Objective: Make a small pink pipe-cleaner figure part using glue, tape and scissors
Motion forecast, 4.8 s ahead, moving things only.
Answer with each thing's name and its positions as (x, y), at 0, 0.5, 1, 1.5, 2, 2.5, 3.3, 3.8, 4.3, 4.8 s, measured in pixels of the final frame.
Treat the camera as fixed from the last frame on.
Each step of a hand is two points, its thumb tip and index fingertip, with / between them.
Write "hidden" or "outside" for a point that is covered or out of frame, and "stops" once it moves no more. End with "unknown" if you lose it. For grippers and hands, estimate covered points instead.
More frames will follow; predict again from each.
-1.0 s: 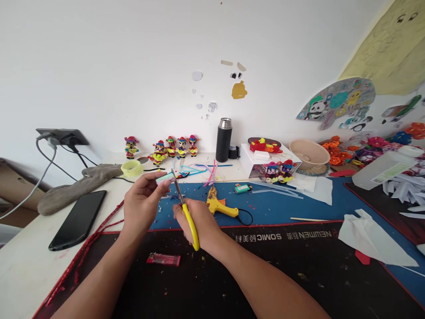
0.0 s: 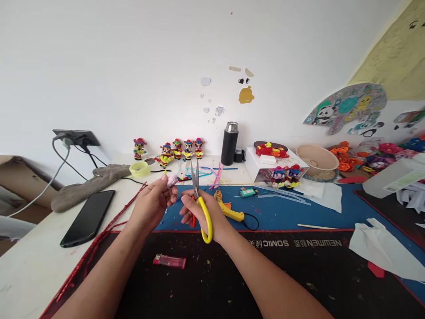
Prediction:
yellow and red handled scissors: (200, 200) (206, 196) (210, 194) (211, 193) (208, 194) (204, 197) (203, 198) (195, 202) (192, 200) (191, 197)
small pink pipe-cleaner piece: (172, 181) (188, 190) (188, 190) (188, 190) (186, 190) (184, 189) (178, 183) (181, 185) (178, 184) (168, 177)
left hand: (171, 175)/(174, 184) (188, 184)/(186, 194) (193, 192)/(190, 192) (194, 191)/(191, 194) (190, 188)/(189, 191) (189, 186)/(188, 189) (182, 183)/(185, 181) (181, 183)/(184, 185) (178, 181)/(179, 187) (169, 176)/(169, 177)
right hand: (183, 193)/(180, 195) (185, 190)/(188, 190) (189, 187)/(193, 189) (194, 183)/(195, 190) (191, 186)/(192, 194) (184, 189)/(188, 195) (188, 188)/(187, 198) (181, 192)/(179, 204) (181, 192)/(174, 206) (176, 195)/(174, 201)

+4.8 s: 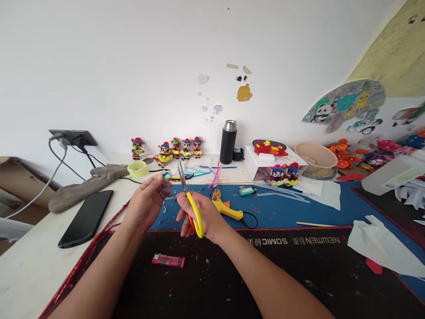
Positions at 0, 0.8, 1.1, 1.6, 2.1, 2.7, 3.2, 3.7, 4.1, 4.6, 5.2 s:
yellow and red handled scissors: (189, 197) (184, 202) (184, 202) (184, 202) (185, 204) (185, 205) (186, 205) (199, 190) (200, 191) (203, 190) (208, 185)
small pink pipe-cleaner piece: (165, 176) (166, 176) (167, 176) (168, 177) (170, 179) (171, 180) (171, 179) (172, 184) (187, 191) (187, 189) (184, 185)
left hand: (166, 175)/(166, 176) (167, 173)/(166, 184) (167, 174)/(166, 184) (168, 175)/(168, 184) (169, 176)/(170, 185) (171, 177)/(171, 186) (171, 177)/(170, 189) (171, 175)/(173, 191) (186, 185)/(185, 204) (192, 194)/(190, 188) (187, 185)/(186, 184)
right hand: (174, 194)/(172, 200) (166, 204)/(171, 206) (165, 205)/(171, 207) (165, 206)/(171, 207) (173, 210)/(174, 208) (180, 215)/(175, 211) (180, 217)/(173, 210) (182, 191)/(185, 190) (181, 193)/(187, 192) (185, 189)/(191, 192) (193, 182)/(194, 185)

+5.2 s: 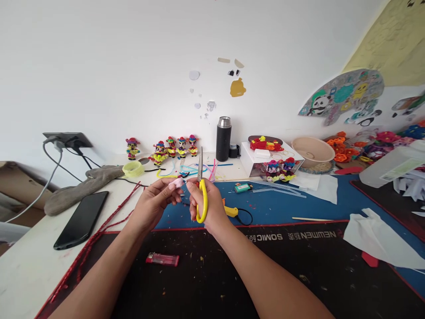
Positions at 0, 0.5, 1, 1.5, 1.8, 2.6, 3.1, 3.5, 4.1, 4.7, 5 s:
left hand: (178, 184)/(180, 182) (182, 186)/(184, 185) (182, 185)/(184, 184) (182, 187)/(183, 185) (183, 186)/(184, 185) (183, 189)/(182, 185) (187, 191)/(183, 186) (189, 194)/(183, 189) (183, 193)/(180, 184) stops

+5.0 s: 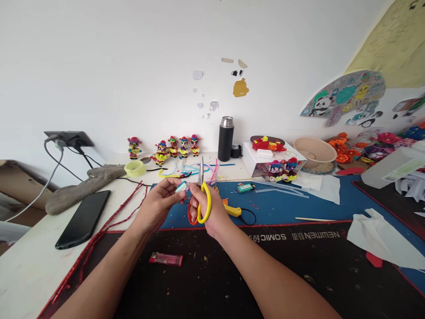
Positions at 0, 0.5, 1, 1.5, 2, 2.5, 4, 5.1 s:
small pink pipe-cleaner piece: (182, 187) (186, 187) (185, 188) (185, 189) (185, 189) (184, 189) (182, 188) (173, 178)
left hand: (188, 193)/(181, 184) (185, 189)/(186, 186) (184, 186)/(187, 192) (184, 185)/(187, 194) (184, 185)/(187, 196) (184, 185)/(186, 194) (187, 189)/(187, 187) (174, 179)/(177, 180)

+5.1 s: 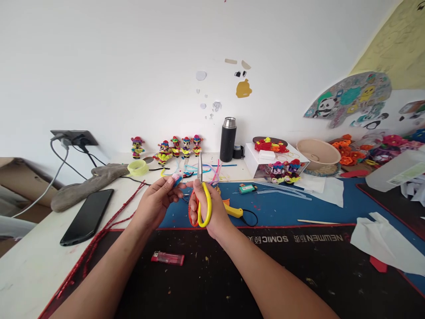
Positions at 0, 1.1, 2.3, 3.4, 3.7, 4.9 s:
yellow and red handled scissors: (202, 187) (193, 193) (186, 199) (186, 202) stops
small pink pipe-cleaner piece: (176, 178) (166, 174) (161, 172) (162, 173) (163, 173) (166, 175)
left hand: (177, 178)/(179, 180) (171, 176)/(169, 171) (165, 175)/(162, 170) (166, 175)/(163, 170) (166, 176)/(164, 170) (171, 178)/(168, 171)
right hand: (193, 177)/(187, 187) (182, 184)/(176, 194) (172, 199)/(171, 200) (171, 199)/(171, 205) (171, 200)/(171, 208) (166, 203)/(174, 211)

